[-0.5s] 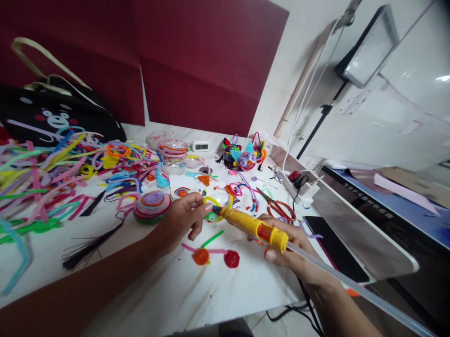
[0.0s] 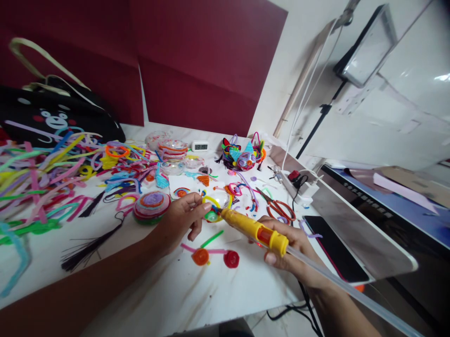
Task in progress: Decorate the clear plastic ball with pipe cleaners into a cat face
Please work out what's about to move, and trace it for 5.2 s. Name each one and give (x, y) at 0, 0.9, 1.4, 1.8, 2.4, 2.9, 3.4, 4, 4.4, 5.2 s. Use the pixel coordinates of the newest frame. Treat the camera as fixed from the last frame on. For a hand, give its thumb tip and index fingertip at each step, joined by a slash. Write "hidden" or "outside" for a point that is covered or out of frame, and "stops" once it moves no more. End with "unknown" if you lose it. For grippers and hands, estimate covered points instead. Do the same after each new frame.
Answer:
yellow hot glue gun: (256, 230) (255, 230) (256, 232) (254, 231) (256, 234) (259, 237) (268, 217) (252, 222) (245, 232) (245, 232)
left hand: (211, 205)/(201, 212) (211, 204)/(201, 213) (211, 203)/(201, 211) (210, 205)/(200, 213) (211, 203)/(201, 211) (211, 203)/(202, 211) (206, 195)/(196, 204) (208, 199)/(198, 208) stops
right hand: (265, 261)/(255, 239) (263, 260)/(255, 238) (264, 264)/(257, 241) (261, 262)/(256, 239) (263, 266)/(259, 240) (266, 269)/(259, 239) (272, 238)/(272, 215) (257, 226)/(251, 217) (215, 207)/(224, 195) (209, 210)/(224, 194)

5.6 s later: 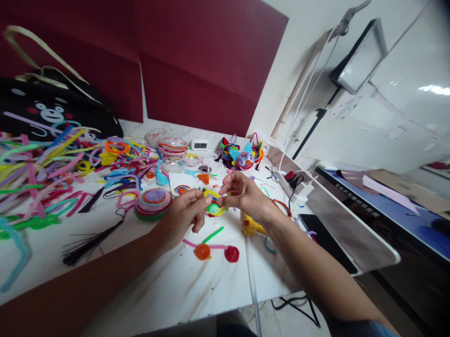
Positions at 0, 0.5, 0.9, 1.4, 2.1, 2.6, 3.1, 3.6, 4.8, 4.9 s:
yellow hot glue gun: (250, 226) (250, 226) (250, 226) (250, 226) (250, 226) (250, 218) (250, 218) (272, 215) (264, 209) (263, 209)
left hand: (213, 199)/(204, 205) (212, 200)/(205, 203) (214, 201)/(205, 205) (213, 202)/(205, 205) (209, 197)/(202, 201) (208, 196)/(200, 201) (209, 198)/(201, 202) (212, 200)/(205, 203) (216, 210)/(210, 212) (217, 210)/(211, 212)
right hand: (214, 205)/(226, 185) (217, 206)/(227, 185) (218, 206)/(226, 186) (219, 205)/(226, 186) (257, 213)/(252, 212) (267, 236)/(254, 219) (258, 231)/(256, 220) (278, 234)/(270, 221) (282, 228)/(265, 226) (281, 228)/(264, 225)

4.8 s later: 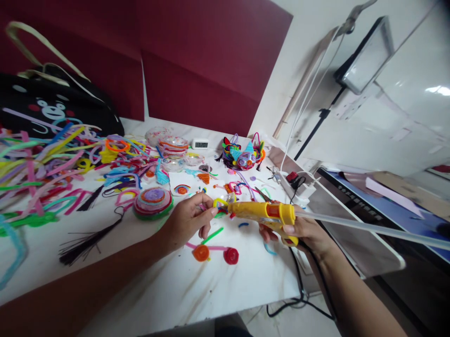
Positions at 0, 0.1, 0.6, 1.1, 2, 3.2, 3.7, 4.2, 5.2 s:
yellow hot glue gun: (264, 213) (264, 213) (263, 210) (263, 209) (264, 209) (268, 212) (270, 223) (260, 226) (251, 228)
clear plastic ball with pipe cleaner cat face: (220, 205) (220, 205) (220, 204) (220, 205) (220, 204) (221, 204) (219, 201) (213, 197) (215, 201)
left hand: (216, 211)/(210, 213) (217, 211)/(210, 213) (218, 211)/(211, 213) (217, 210)/(211, 212) (217, 210)/(210, 213) (217, 208)/(210, 211) (214, 201)/(208, 206) (208, 195)/(201, 201) (213, 199)/(206, 204)
right hand: (283, 232)/(265, 229) (282, 231)/(264, 228) (282, 228)/(269, 229) (283, 228)/(270, 229) (284, 228)/(270, 228) (287, 229)/(270, 227) (290, 246)/(269, 226) (271, 242)/(266, 227) (224, 202)/(224, 191)

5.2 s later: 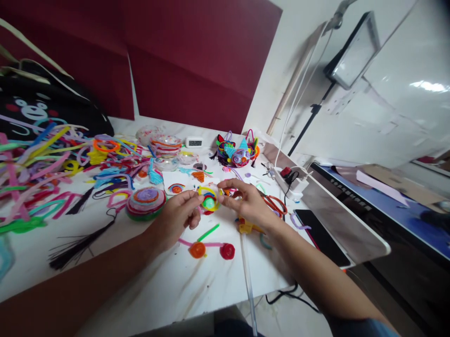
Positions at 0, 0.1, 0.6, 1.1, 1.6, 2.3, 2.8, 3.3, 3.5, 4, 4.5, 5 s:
left hand: (207, 196)/(200, 202) (206, 196)/(199, 203) (206, 197)/(199, 202) (205, 198)/(199, 203) (206, 199)/(200, 203) (206, 199)/(198, 203) (205, 200)/(198, 204) (205, 196)/(195, 200) (200, 192)/(188, 197) (195, 189)/(187, 195) (204, 195)/(191, 198) (203, 195)/(190, 199)
right hand: (218, 199)/(218, 188) (216, 197)/(217, 187) (212, 199)/(217, 187) (212, 201)/(218, 187) (212, 201)/(218, 187) (212, 199)/(217, 187) (211, 196)/(217, 188) (211, 192)/(218, 184) (228, 186)/(232, 183) (232, 196)/(230, 190) (210, 189)/(214, 183) (210, 190)/(213, 182)

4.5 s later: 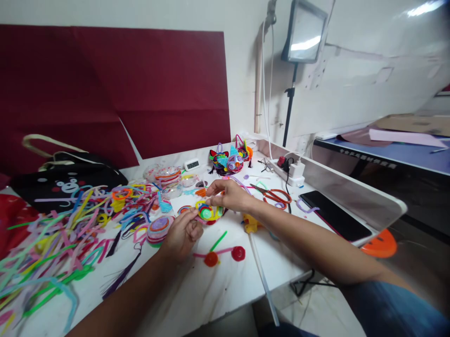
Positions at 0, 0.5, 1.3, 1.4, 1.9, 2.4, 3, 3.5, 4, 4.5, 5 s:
yellow hot glue gun: (250, 224) (250, 224) (250, 224) (250, 224) (250, 224) (250, 224) (248, 219) (268, 226) (245, 218) (251, 230) (251, 230)
clear plastic ball with pipe cleaner cat face: (210, 211) (208, 212) (206, 210) (206, 211) (205, 211) (201, 205) (203, 204) (210, 207) (205, 204) (215, 203) (231, 203)
left hand: (202, 211)/(192, 216) (201, 210)/(192, 217) (199, 209)/(190, 216) (199, 209)/(190, 216) (198, 209)/(190, 215) (187, 207)/(184, 214) (189, 209)/(184, 214) (200, 211)/(196, 214) (194, 210)/(186, 214) (200, 207)/(196, 210) (212, 206)/(211, 208)
right hand: (206, 204)/(208, 197) (206, 204)/(207, 196) (207, 206)/(207, 196) (207, 207)/(206, 196) (207, 205)/(206, 195) (237, 202)/(238, 210) (263, 241)/(255, 242) (230, 227)/(215, 207) (252, 232)/(241, 223) (233, 211)/(232, 191) (253, 216)/(248, 209)

